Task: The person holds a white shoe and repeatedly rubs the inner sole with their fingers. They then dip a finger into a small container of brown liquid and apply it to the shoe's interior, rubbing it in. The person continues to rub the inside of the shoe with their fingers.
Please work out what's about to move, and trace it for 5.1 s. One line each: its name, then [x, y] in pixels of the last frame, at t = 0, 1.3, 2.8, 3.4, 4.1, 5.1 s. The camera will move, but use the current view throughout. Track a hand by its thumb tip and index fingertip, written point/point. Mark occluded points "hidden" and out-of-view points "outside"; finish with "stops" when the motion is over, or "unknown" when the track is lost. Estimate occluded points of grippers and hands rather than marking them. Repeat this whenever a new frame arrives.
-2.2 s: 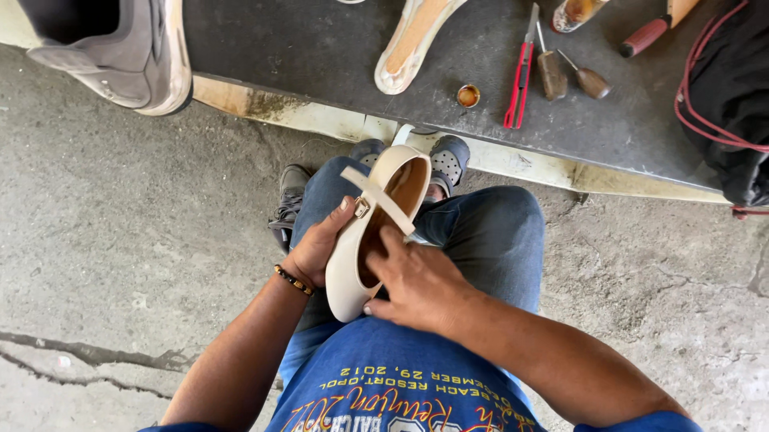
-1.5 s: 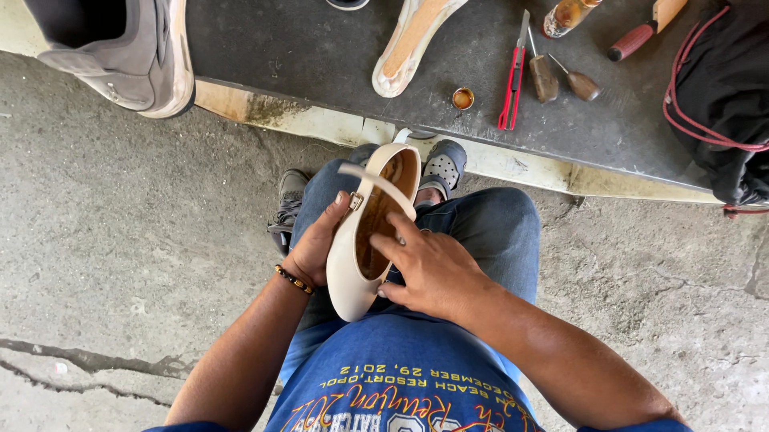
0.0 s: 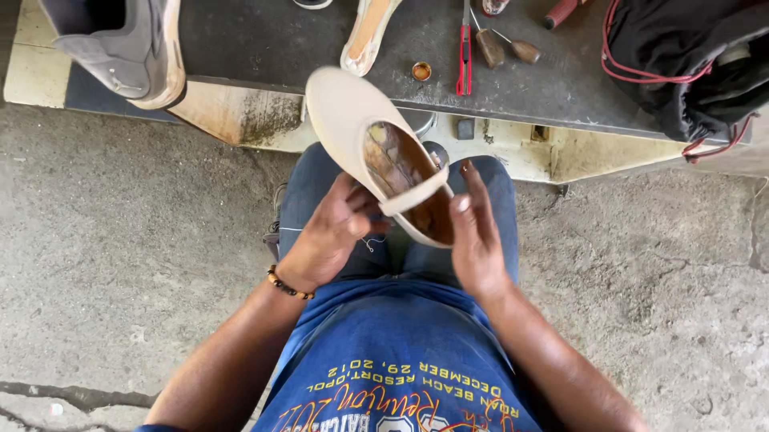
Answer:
white strap shoe: [380, 156] [416, 224] stops
tan and white insole: [370, 24] outside [367, 220] [379, 243] [391, 245] [435, 195]
left hand: [353, 219]/[376, 168] outside [363, 142]/[422, 165] [399, 173]/[427, 172] [427, 250]/[465, 199] [429, 227]/[429, 185]
right hand: [463, 199]/[471, 165] [461, 172]/[464, 143] [460, 278]/[423, 201] [486, 276]/[446, 184] [489, 272]/[458, 211] [462, 210]/[465, 181]

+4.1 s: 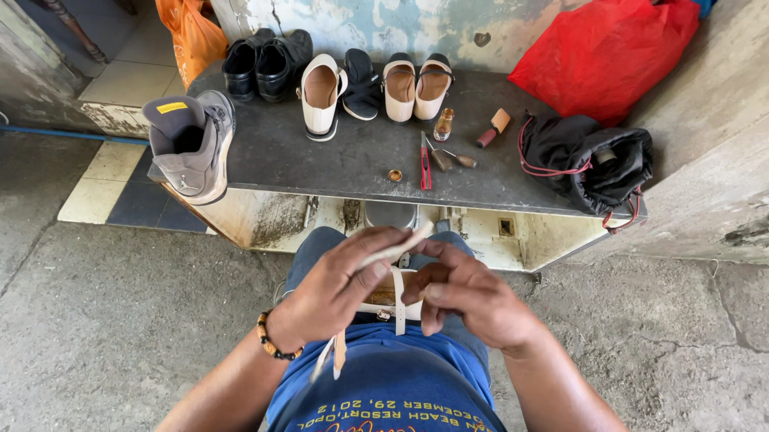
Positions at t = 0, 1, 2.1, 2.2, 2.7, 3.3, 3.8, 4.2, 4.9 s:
white strap shoe: [390, 295] [390, 295] [390, 295] [400, 297] [398, 302] [404, 309] [403, 311] [394, 306] [392, 308]
tan and white insole: [364, 282] [397, 245] [332, 268] [332, 274] [368, 292] [395, 294] [401, 299] [383, 288] [382, 293]
left hand: [380, 258]/[404, 232] [390, 266]/[389, 238] [292, 269]/[286, 279] [290, 273]/[287, 283] [346, 311]/[337, 302] [378, 301]/[373, 308] [390, 307]/[383, 308] [349, 310]/[345, 286] [351, 300]/[340, 297]
right hand: [435, 295]/[412, 257] [413, 254]/[415, 237] [422, 279]/[423, 285] [414, 299]/[417, 301] [425, 271]/[419, 263] [427, 271]/[418, 264] [427, 274]/[418, 269] stops

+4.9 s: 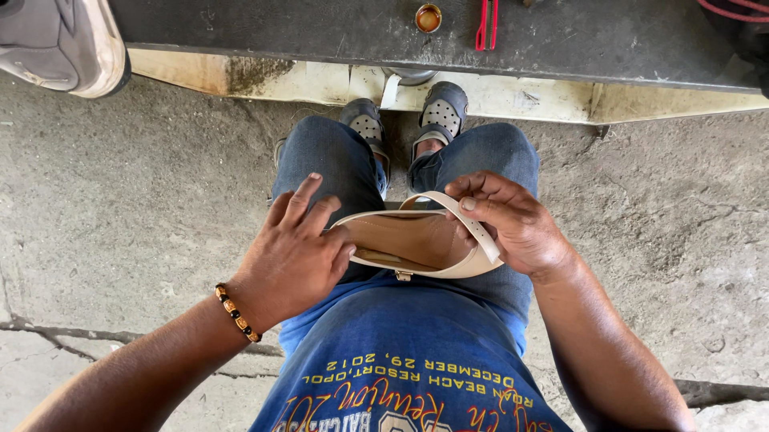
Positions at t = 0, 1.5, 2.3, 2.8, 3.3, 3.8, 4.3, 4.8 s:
tan and white insole: [399, 240] [403, 239] [414, 244] [419, 245] [431, 248] [414, 241] [410, 240] [406, 239]
left hand: [357, 257]/[341, 245] [365, 277]/[369, 262] [395, 239]/[398, 234] [408, 242]/[405, 229] [426, 239]/[421, 237] [386, 251]/[387, 248] [389, 270]/[365, 248] [386, 285]/[362, 255]

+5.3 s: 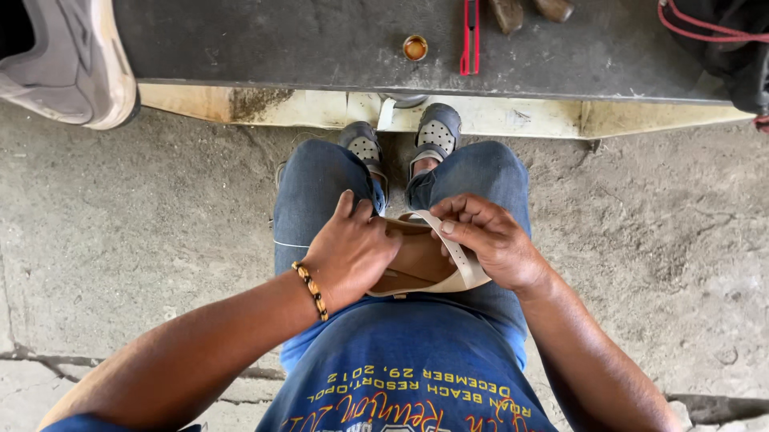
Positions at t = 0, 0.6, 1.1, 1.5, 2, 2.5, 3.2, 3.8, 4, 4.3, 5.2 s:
tan and white insole: [410, 256] [414, 257] [396, 255] [375, 251] [371, 254] [374, 251] [375, 251] [378, 253] [378, 254] [379, 253] [384, 251]
left hand: [381, 261]/[383, 252] [393, 268]/[392, 258] [340, 254]/[348, 238] [354, 262]/[357, 243] [351, 263]/[358, 239] [357, 261]/[352, 248] [352, 296]/[360, 248] [353, 302]/[357, 265] [354, 298]/[353, 264] [355, 295]/[354, 269] [361, 292]/[358, 260]
right hand: [441, 231]/[433, 220] [445, 227]/[436, 217] [428, 242]/[427, 212] [398, 264]/[387, 254] [388, 268]/[380, 248] [392, 272]/[387, 255] [386, 248]/[383, 231] [398, 262]/[384, 196] [401, 258]/[386, 195] stops

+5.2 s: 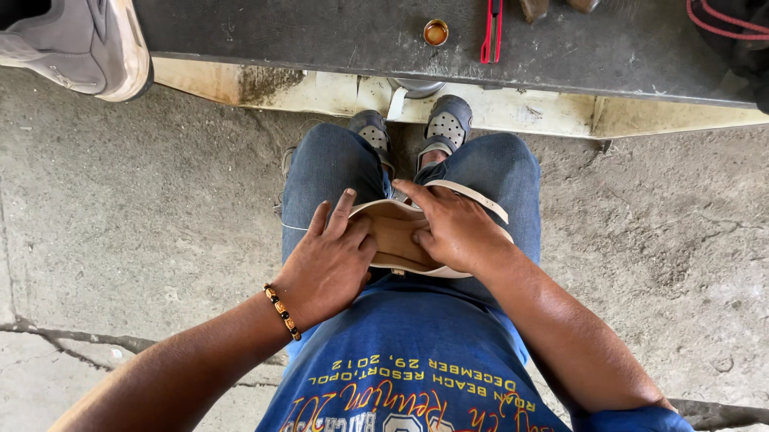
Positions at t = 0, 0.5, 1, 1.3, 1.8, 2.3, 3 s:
tan and white insole: [394, 240] [395, 241] [391, 241] [389, 240] [391, 241] [413, 248] [388, 238]
left hand: [368, 280]/[367, 248] [372, 281]/[377, 243] [367, 276]/[362, 257] [361, 266]/[354, 252] [373, 265]/[371, 253] [399, 258]/[403, 243] [361, 257]/[355, 252]

